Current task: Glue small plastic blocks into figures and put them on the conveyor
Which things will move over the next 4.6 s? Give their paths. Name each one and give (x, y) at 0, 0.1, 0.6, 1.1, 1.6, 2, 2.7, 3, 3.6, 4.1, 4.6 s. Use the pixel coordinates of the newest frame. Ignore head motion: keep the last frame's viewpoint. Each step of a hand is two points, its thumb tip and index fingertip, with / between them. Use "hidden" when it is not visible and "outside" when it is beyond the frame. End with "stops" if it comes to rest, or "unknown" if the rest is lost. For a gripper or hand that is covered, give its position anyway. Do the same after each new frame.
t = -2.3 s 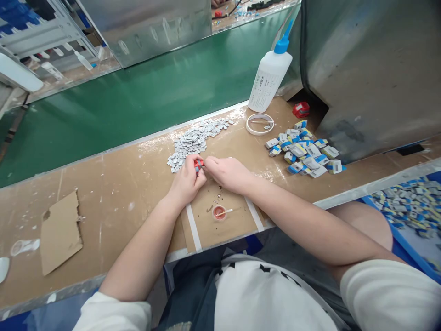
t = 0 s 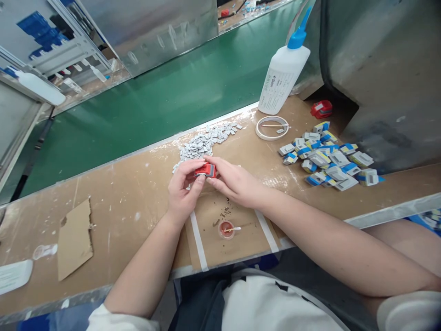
red plastic figure body: (206, 170) (205, 170) (213, 170) (215, 176) (219, 181) (219, 181) (220, 182) (217, 179) (204, 168) (206, 172) (208, 172)
left hand: (203, 177)/(204, 165) (203, 177)/(203, 163) (206, 178)/(207, 173) (210, 185)/(206, 188) (218, 186)/(215, 196) (219, 187)/(215, 198) (217, 188)/(214, 193) (213, 186)/(211, 181) (204, 175)/(200, 166) (207, 178)/(208, 164) (209, 178)/(210, 163)
right hand: (207, 180)/(202, 158) (208, 181)/(202, 158) (209, 178)/(204, 161) (212, 183)/(209, 175) (213, 170)/(215, 177) (215, 175)/(218, 181) (217, 177)/(214, 179) (217, 180)/(205, 165) (210, 177)/(201, 161) (210, 178)/(206, 168) (211, 177)/(210, 173)

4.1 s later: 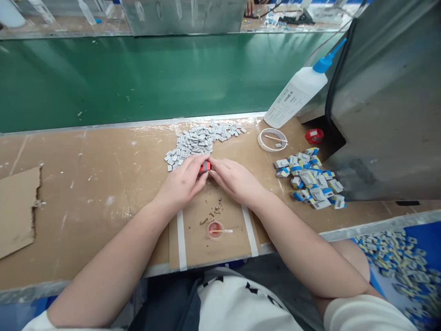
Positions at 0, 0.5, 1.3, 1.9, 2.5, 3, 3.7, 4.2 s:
red plastic figure body: (205, 166) (206, 167) (204, 170) (206, 172) (208, 170) (212, 172) (210, 173) (210, 175)
left hand: (206, 173)/(209, 158) (206, 173)/(209, 158) (210, 178)/(209, 168) (210, 179)/(209, 171) (208, 176)/(211, 166) (208, 179)/(216, 167) (208, 181)/(215, 173) (207, 181)/(214, 175)
right hand: (210, 174)/(204, 163) (209, 173)/(206, 169) (211, 173)/(219, 181) (211, 173)/(217, 181) (213, 174)/(214, 171) (212, 178)/(214, 175) (213, 179)/(213, 177) (213, 180)/(214, 179)

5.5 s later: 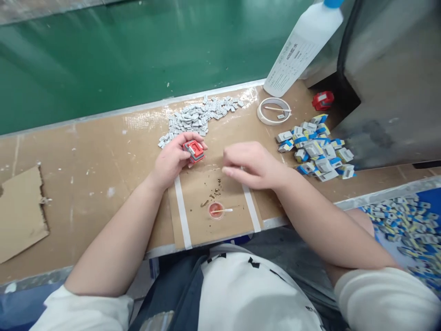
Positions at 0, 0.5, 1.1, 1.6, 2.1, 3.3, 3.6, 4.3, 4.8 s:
red plastic figure body: (194, 151) (201, 158) (210, 155) (214, 160) stops
thin glue applicator stick: (223, 211) (222, 211) (222, 213) (240, 170) (226, 162) (229, 163) (228, 165) (222, 208) (228, 163)
left hand: (193, 157)/(199, 142) (213, 176)/(207, 149) (216, 174)/(218, 147) (218, 178)/(219, 152) (219, 179)/(220, 155) (219, 179)/(220, 154) (219, 179)/(220, 155) (217, 176)/(215, 151) (218, 177)/(216, 154)
right hand: (223, 172)/(234, 173) (220, 210)/(238, 212) (223, 205)/(247, 212) (246, 163)/(260, 178) (234, 156)/(250, 165) (233, 152)/(250, 167) (232, 152)/(247, 167) (218, 201)/(241, 199) (235, 155)/(247, 169)

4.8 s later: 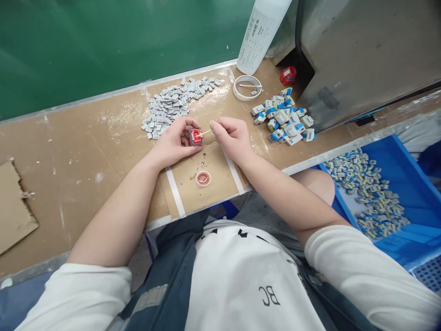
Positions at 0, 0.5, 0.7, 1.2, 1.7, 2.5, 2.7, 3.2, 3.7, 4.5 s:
thin glue applicator stick: (207, 131) (205, 130) (205, 133) (205, 131) (206, 130) (207, 134) (207, 133) (208, 171) (206, 173) (205, 138)
right hand: (210, 122)/(225, 139) (209, 122)/(224, 138) (207, 123)/(224, 138) (209, 122)/(224, 138) (211, 120)/(225, 136) (209, 125)/(226, 138) (208, 126)/(225, 138) (206, 161)/(228, 162) (205, 165)/(226, 163) (204, 130)/(226, 141)

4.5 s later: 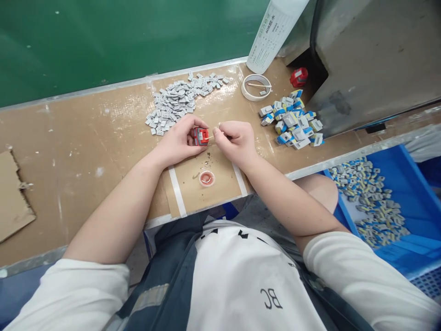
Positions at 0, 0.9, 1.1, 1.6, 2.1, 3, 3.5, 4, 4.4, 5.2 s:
red plastic figure body: (202, 137) (202, 136) (201, 136) (202, 137) (197, 130) (194, 124) (192, 126) (187, 116) (182, 114) (186, 129)
thin glue applicator stick: (211, 137) (214, 135) (214, 129) (211, 129) (210, 175) stops
grey, yellow and blue plastic block: hidden hidden hidden hidden hidden (256, 126) (225, 107) (207, 95) (203, 93) (193, 117)
left hand: (205, 148)/(205, 132) (206, 150)/(206, 130) (206, 149)/(206, 130) (206, 150)/(206, 131) (206, 146)/(202, 124) (202, 140)/(199, 114) (202, 141)/(194, 116) (197, 128)/(190, 108) (193, 122)/(190, 108) (175, 106)/(194, 128)
right hand: (211, 128)/(232, 141) (217, 125)/(235, 139) (219, 121)/(235, 137) (214, 121)/(231, 137) (210, 172)/(231, 173) (254, 134)/(256, 124) (221, 103)/(220, 104) (206, 88)/(198, 91) (204, 102)/(199, 90) (200, 127)/(183, 110)

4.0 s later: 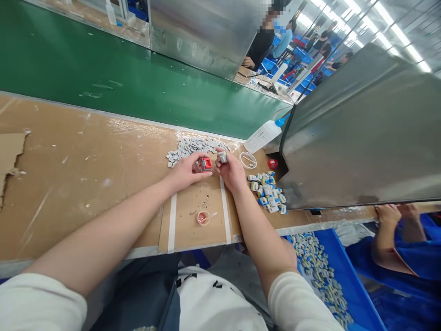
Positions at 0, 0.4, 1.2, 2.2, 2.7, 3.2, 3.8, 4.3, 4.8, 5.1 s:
red plastic figure body: (205, 165) (205, 163) (204, 173) (205, 171) (219, 169) (212, 176) outside hidden outside outside
grey, yellow and blue plastic block: (223, 157) (223, 157) (215, 170) (209, 164) (223, 161) (214, 166) outside hidden outside outside
left hand: (211, 175)/(208, 160) (213, 172)/(209, 160) (207, 160)/(206, 173) unknown
right hand: (225, 154)/(216, 152) (223, 162)/(220, 153) (216, 177)/(211, 164) (201, 174)/(205, 158) (210, 174)/(212, 157) (212, 182)/(214, 157) outside unknown

